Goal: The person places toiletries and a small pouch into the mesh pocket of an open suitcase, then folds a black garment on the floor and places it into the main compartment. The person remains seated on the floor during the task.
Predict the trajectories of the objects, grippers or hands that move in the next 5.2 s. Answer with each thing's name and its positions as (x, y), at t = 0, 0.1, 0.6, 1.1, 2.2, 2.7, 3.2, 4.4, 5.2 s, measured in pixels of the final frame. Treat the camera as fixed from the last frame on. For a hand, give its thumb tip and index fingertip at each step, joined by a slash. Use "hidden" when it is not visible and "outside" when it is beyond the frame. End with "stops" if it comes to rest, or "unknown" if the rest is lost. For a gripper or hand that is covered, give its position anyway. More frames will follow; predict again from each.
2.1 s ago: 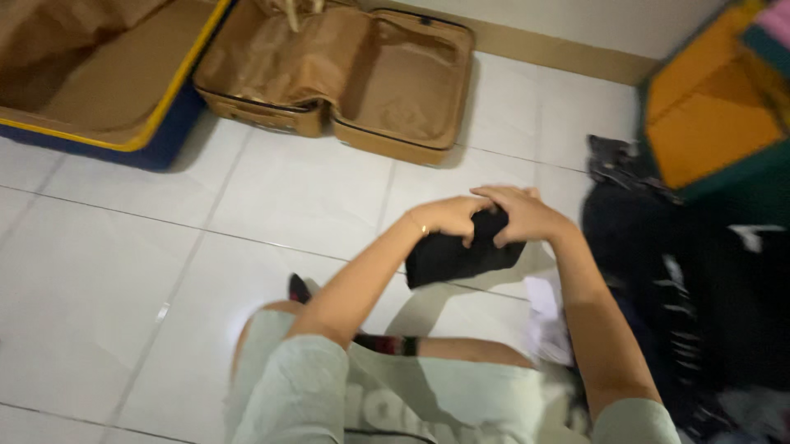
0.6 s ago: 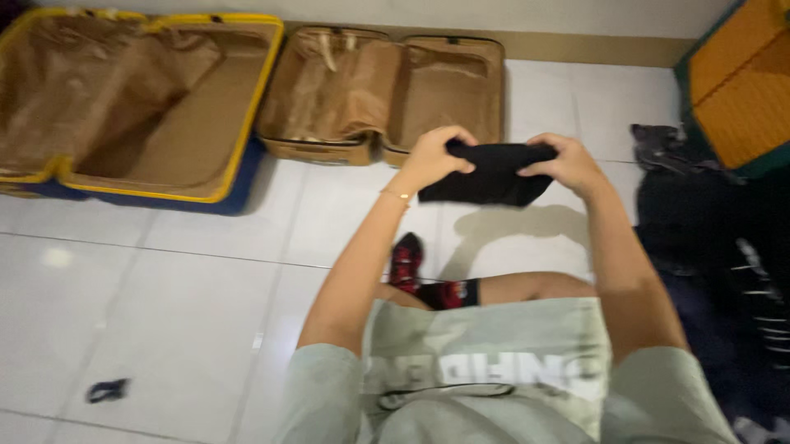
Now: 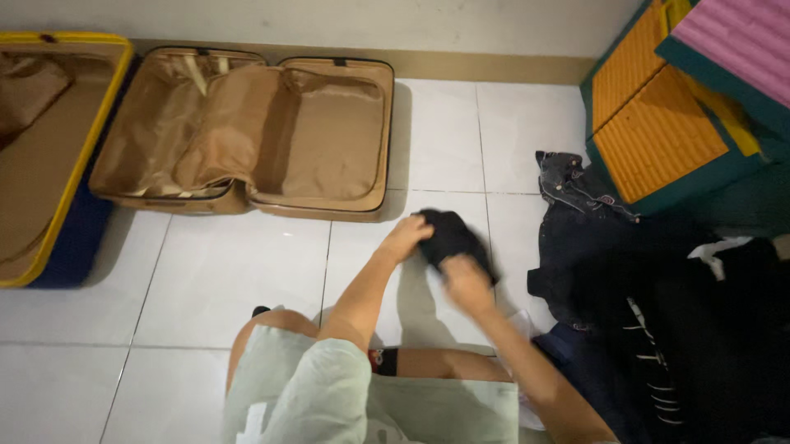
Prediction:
folded black garment: (454, 244) (445, 255) (451, 249) (449, 238) (439, 239) (444, 233) (406, 191) (397, 188) (383, 195)
small tan suitcase: (249, 131) (249, 131) (249, 131) (249, 131) (249, 131) (249, 131) (249, 131) (287, 147) (316, 174)
left hand: (420, 239)/(426, 237) (413, 245)/(419, 245) (434, 210)/(438, 199) (418, 212)/(414, 198) (395, 261)/(394, 258) (436, 233)/(418, 216) (379, 182)/(381, 152) (338, 221)/(329, 220) (254, 176)/(259, 175)
right hand: (443, 285)/(441, 269) (424, 307)/(418, 291) (484, 218)/(482, 214) (483, 210)/(484, 202) (481, 267)/(482, 259) (440, 233)/(447, 207) (426, 185)/(424, 159) (407, 181)/(411, 173) (395, 184)/(405, 176)

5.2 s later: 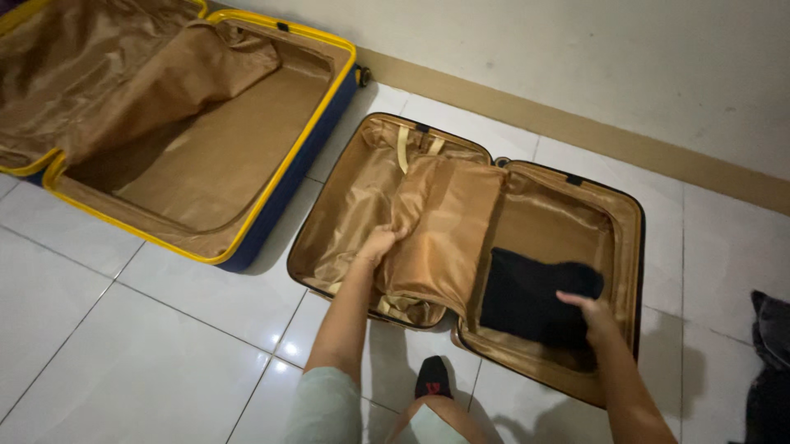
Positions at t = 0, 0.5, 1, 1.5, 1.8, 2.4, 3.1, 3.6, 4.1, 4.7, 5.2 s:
folded black garment: (538, 297) (651, 257) (694, 254) (500, 224) (394, 230) (380, 256) (385, 247) (356, 242) (368, 248) (372, 257) (364, 255)
small tan suitcase: (472, 249) (478, 245) (483, 252) (490, 255) stops
left hand: (409, 230)/(409, 226) (534, 218)/(534, 216) (572, 311)/(567, 289) (391, 281)/(387, 274) (360, 273)/(360, 275) (347, 270)/(346, 269) (367, 248)/(353, 230) (373, 264)/(369, 232) (378, 297)/(352, 232) (395, 239)/(367, 224) (372, 200)/(372, 186)
right hand: (562, 294)/(568, 284) (670, 262)/(690, 244) (720, 270)/(750, 236) (529, 224)/(537, 204) (424, 225)/(423, 214) (406, 252)/(411, 256) (404, 256)/(416, 248) (387, 220)/(383, 207) (373, 230)/(363, 215) (396, 234)/(404, 220) (379, 274)/(385, 222)

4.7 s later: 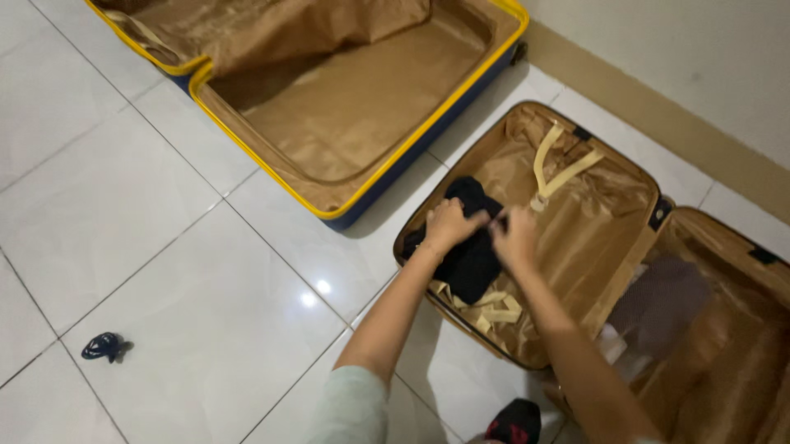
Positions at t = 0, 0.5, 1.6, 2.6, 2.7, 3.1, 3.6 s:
folded black garment: (462, 242) (454, 237) (462, 186) stops
small tan suitcase: (610, 281) (610, 281) (584, 243) (543, 193) stops
left hand: (487, 230)/(459, 206) (471, 182)/(475, 168) (474, 292)/(479, 269) (566, 317)/(576, 284) (641, 400)/(658, 368) outside outside
right hand: (487, 225)/(499, 213) (460, 260)/(479, 209) (535, 319)/(544, 286) (629, 355)/(684, 347) (707, 433)/(776, 441) outside outside

